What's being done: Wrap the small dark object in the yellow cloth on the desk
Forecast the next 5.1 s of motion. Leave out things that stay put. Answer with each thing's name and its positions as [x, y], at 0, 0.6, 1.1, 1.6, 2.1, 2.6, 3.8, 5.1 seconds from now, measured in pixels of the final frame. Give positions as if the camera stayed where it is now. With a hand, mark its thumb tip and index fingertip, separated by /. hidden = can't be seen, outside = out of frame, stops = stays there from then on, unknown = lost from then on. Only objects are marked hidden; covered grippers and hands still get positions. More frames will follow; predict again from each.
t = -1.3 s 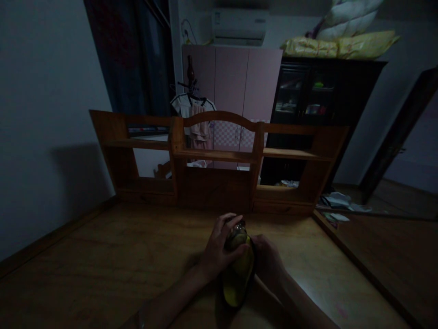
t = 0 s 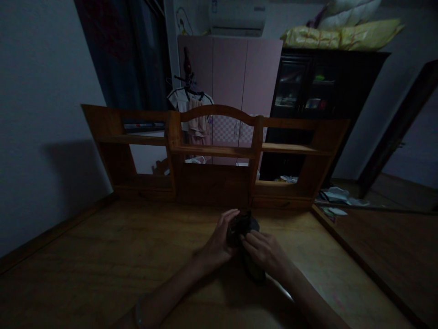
yellow cloth with black trim: [253, 256] [253, 251] [246, 241] [248, 266] [245, 267] [249, 260] [244, 242] hidden
left hand: [241, 243]/[239, 214] [233, 240]/[241, 221] [228, 233]/[239, 225] [231, 234]/[239, 223] [234, 235]/[243, 223] [233, 232]/[234, 213] [238, 239]/[229, 212] [238, 245]/[235, 218]
right hand: [246, 245]/[240, 247] [251, 239]/[244, 239] [240, 246]/[230, 245] [240, 260]/[247, 261] [241, 254]/[237, 245] [245, 244]/[241, 232] [243, 240]/[234, 225] [241, 247]/[235, 244]

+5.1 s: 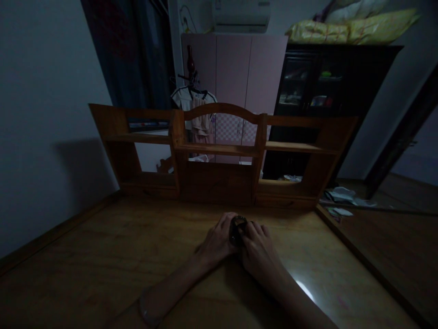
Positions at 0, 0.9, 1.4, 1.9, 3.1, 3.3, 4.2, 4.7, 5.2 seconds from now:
yellow cloth with black trim: hidden [257, 264] [248, 241] [247, 237] [245, 246] [246, 245] [252, 244] [246, 251] [244, 247]
left hand: [240, 243]/[238, 216] [242, 248]/[242, 219] [242, 246]/[238, 217] [241, 242]/[237, 214] [239, 241]/[236, 214] [239, 244]/[239, 218] [232, 237]/[239, 218] [237, 237]/[237, 214] [239, 238]/[236, 214]
right hand: [244, 245]/[238, 242] [243, 248]/[233, 249] [244, 246]/[229, 232] [245, 250]/[229, 227] [247, 255]/[236, 234] [247, 250]/[240, 238] [242, 252]/[232, 242] [242, 258]/[237, 247] [247, 256]/[236, 241]

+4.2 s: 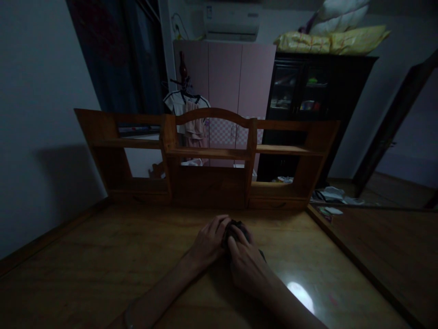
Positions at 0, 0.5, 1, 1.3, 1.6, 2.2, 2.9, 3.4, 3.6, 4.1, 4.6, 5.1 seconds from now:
yellow cloth with black trim: [245, 247] [239, 255] [236, 251] [237, 253] [240, 250] [240, 245] [240, 250] [237, 248] [237, 251] stops
right hand: [236, 256]/[225, 246] [235, 262]/[230, 251] [240, 259]/[228, 245] [239, 260]/[227, 243] [241, 257]/[232, 245] [238, 247]/[226, 240] [240, 261]/[235, 243] [239, 251]/[232, 244] [235, 254]/[230, 250] [235, 254]/[228, 246] [233, 255]/[225, 245] [232, 256]/[225, 245]

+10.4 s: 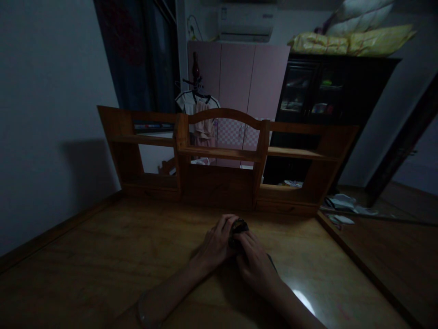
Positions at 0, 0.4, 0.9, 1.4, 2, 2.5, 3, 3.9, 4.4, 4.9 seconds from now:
small dark glass ashtray: [237, 233] [238, 233] [238, 233] [240, 234] [239, 234] [239, 235] [238, 234] [257, 219] [281, 222] [279, 224]
yellow cloth with black trim: [245, 253] [245, 253] [245, 254] [244, 254] [247, 255] [246, 254] [246, 254] hidden hidden [388, 316]
left hand: [236, 242]/[239, 219] [238, 243]/[239, 219] [237, 242]/[239, 218] [237, 241]/[240, 219] [242, 245]/[239, 219] [239, 243]/[240, 220] [238, 242]/[240, 220] [266, 232]/[255, 211] [290, 236]/[280, 213] [327, 294]/[324, 287]

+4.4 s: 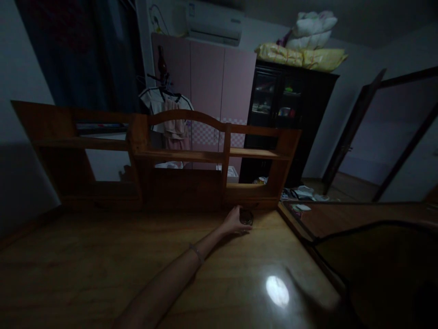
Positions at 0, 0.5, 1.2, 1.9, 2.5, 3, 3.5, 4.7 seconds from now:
yellow cloth with black trim: hidden [314, 283] [266, 277] [264, 260] stops
left hand: [252, 230]/[245, 209] [266, 278]/[269, 271] [225, 229]/[222, 232] unknown

